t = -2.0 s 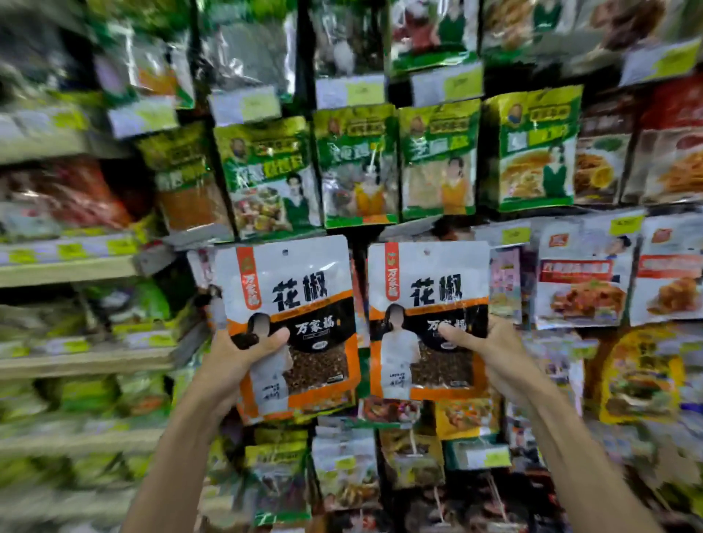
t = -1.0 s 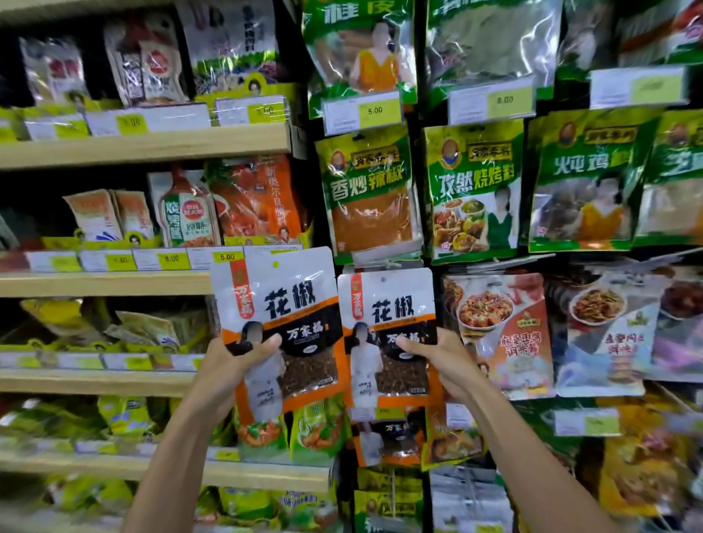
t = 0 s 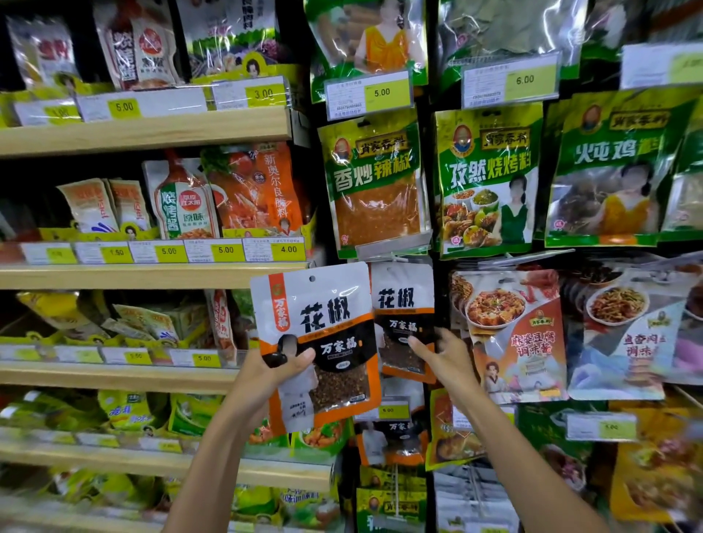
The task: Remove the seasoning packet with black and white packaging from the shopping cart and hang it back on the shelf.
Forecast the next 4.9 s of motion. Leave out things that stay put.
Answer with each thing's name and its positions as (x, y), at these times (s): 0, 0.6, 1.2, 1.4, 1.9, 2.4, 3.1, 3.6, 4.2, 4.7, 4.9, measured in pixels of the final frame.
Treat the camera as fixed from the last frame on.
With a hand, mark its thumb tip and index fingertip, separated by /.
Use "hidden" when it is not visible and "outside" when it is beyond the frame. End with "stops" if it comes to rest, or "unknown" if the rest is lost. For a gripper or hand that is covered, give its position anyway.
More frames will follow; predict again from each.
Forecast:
black and white peppercorn packet: (400, 319) (391, 273) hidden hidden hidden hidden hidden hidden hidden hidden hidden
black and white peppercorn packet: (316, 346) (388, 355) (391, 328) (392, 324) (387, 311) (392, 303) (435, 325) hidden hidden hidden hidden
left hand: (315, 355)/(306, 340) (331, 315)/(334, 313) (284, 269)/(278, 259) (285, 271)/(278, 259) (283, 278)/(276, 258) (284, 285)/(279, 263) outside outside outside outside outside
right hand: (407, 337)/(417, 328) (407, 345)/(405, 340) (409, 318)/(407, 314) (409, 316)/(408, 314) (403, 300)/(403, 302) (411, 309)/(426, 304) outside outside outside outside outside

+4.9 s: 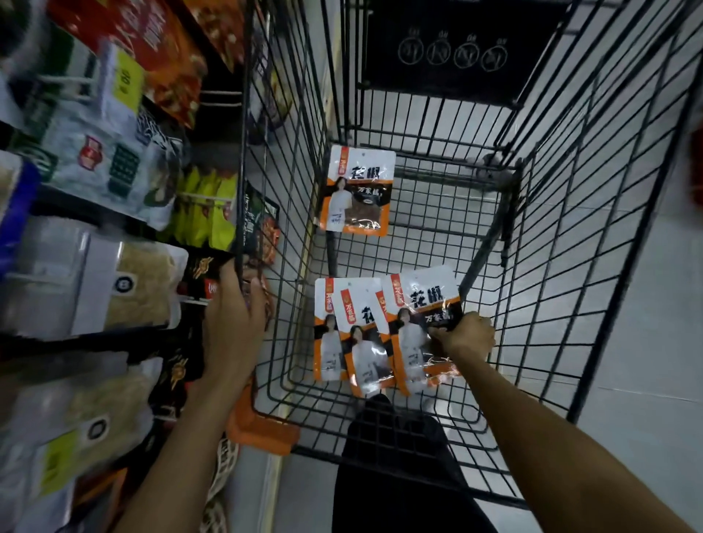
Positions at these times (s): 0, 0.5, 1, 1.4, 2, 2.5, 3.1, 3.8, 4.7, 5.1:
black and white peppercorn packet: (425, 327) (417, 294) (334, 278) (327, 278) (323, 284) (304, 311) hidden hidden hidden hidden
black and white peppercorn packet: (408, 350) (408, 350) (408, 350) (409, 334) (400, 332) (449, 330) hidden hidden hidden hidden
left hand: (254, 275)/(243, 254) (292, 277)/(272, 247) (337, 288)/(306, 283) (330, 285)/(313, 278) (330, 294)/(319, 292) (308, 333)/(282, 319) unknown
right hand: (431, 329)/(468, 323) (443, 310)/(442, 302) (425, 309)/(430, 305) (417, 341)/(457, 321) (403, 341)/(422, 336) (454, 334)/(453, 330) unknown

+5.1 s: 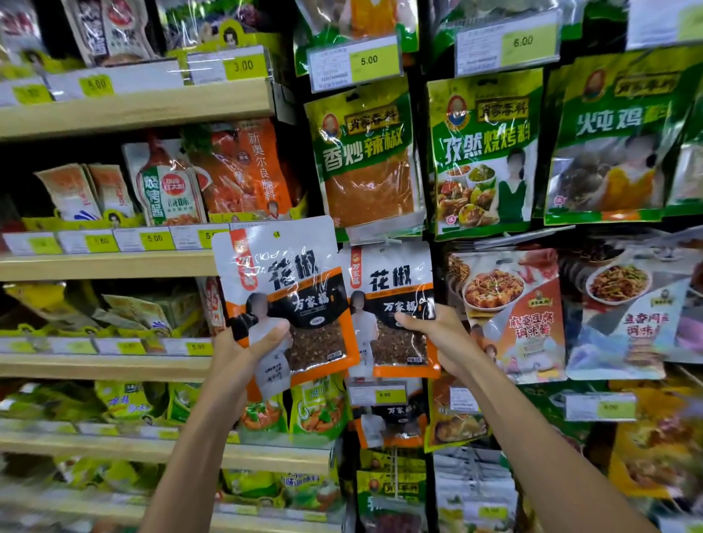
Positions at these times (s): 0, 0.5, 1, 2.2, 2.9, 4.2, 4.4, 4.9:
black and white peppercorn packet: (286, 306) (297, 330) (368, 344) (387, 311) (389, 288) hidden hidden hidden
black and white peppercorn packet: (392, 310) (388, 294) (380, 255) hidden hidden hidden hidden hidden
left hand: (287, 326)/(280, 304) (294, 354)/(287, 327) (342, 337)/(335, 350) (280, 259)/(273, 243) (276, 265)/(271, 245) outside outside outside
right hand: (391, 311)/(396, 300) (406, 310)/(411, 307) (392, 340)/(385, 333) (406, 306)/(402, 302) (407, 287)/(420, 292) unknown

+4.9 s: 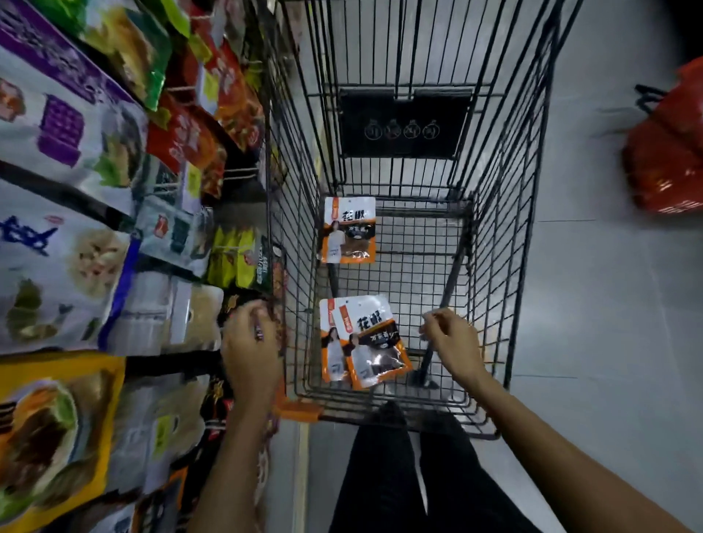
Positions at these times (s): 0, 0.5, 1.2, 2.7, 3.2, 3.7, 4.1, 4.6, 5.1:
black and white peppercorn packet: (372, 340) (370, 339) (346, 280) (222, 389) hidden hidden hidden hidden hidden
black and white peppercorn packet: (334, 340) (334, 340) (334, 340) (359, 316) hidden hidden hidden hidden hidden
left hand: (262, 312)/(262, 304) (278, 292)/(274, 289) (292, 282)/(269, 267) (235, 402)/(217, 382) unknown
right hand: (427, 315)/(421, 320) (378, 345)/(398, 341) (369, 292)/(367, 282) (371, 320)/(372, 311) outside unknown

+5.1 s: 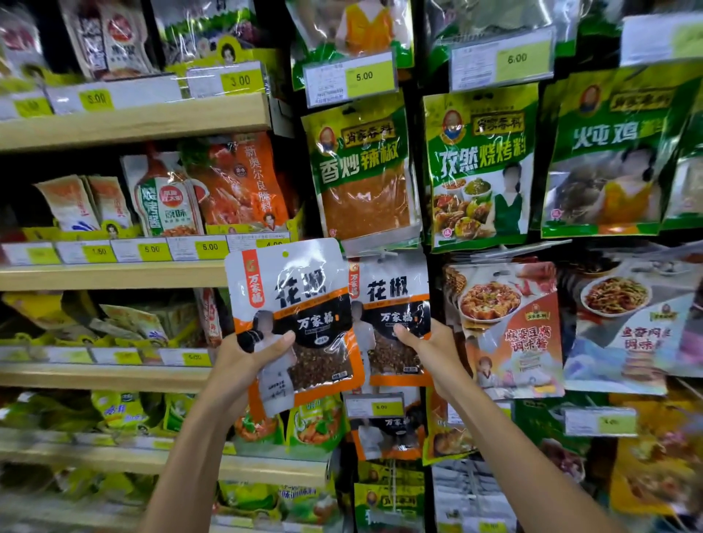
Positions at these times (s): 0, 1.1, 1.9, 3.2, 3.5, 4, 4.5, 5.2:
black and white peppercorn packet: (294, 324) (392, 350) (385, 314) hidden hidden hidden hidden hidden
black and white peppercorn packet: (387, 319) (381, 264) hidden hidden hidden hidden hidden hidden
left hand: (295, 337)/(281, 310) (286, 277)/(279, 271) (282, 271)/(277, 254) outside outside outside outside outside
right hand: (392, 320)/(406, 311) (417, 345)/(408, 343) (404, 307)/(404, 311) outside unknown

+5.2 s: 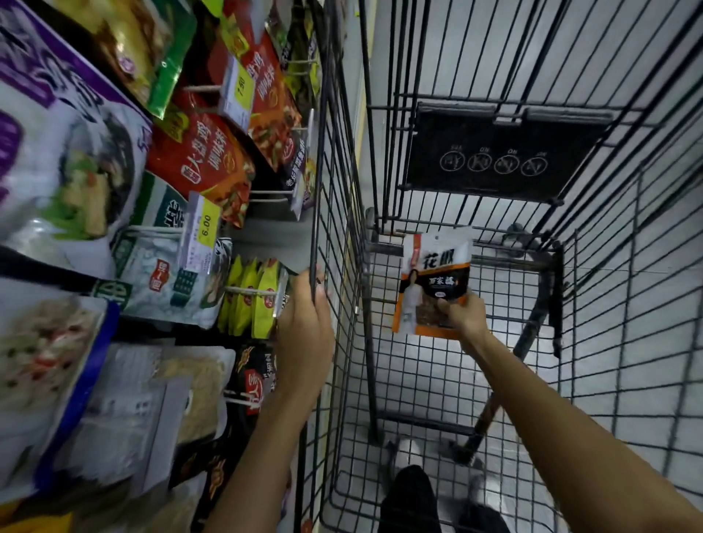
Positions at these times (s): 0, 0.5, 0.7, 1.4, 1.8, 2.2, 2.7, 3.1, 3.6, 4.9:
black and white peppercorn packet: (433, 284) (502, 343) (559, 512) hidden hidden hidden hidden hidden hidden hidden
left hand: (318, 284)/(323, 273) (280, 386)/(283, 355) outside unknown
right hand: (439, 305)/(444, 293) (530, 383)/(543, 390) outside unknown

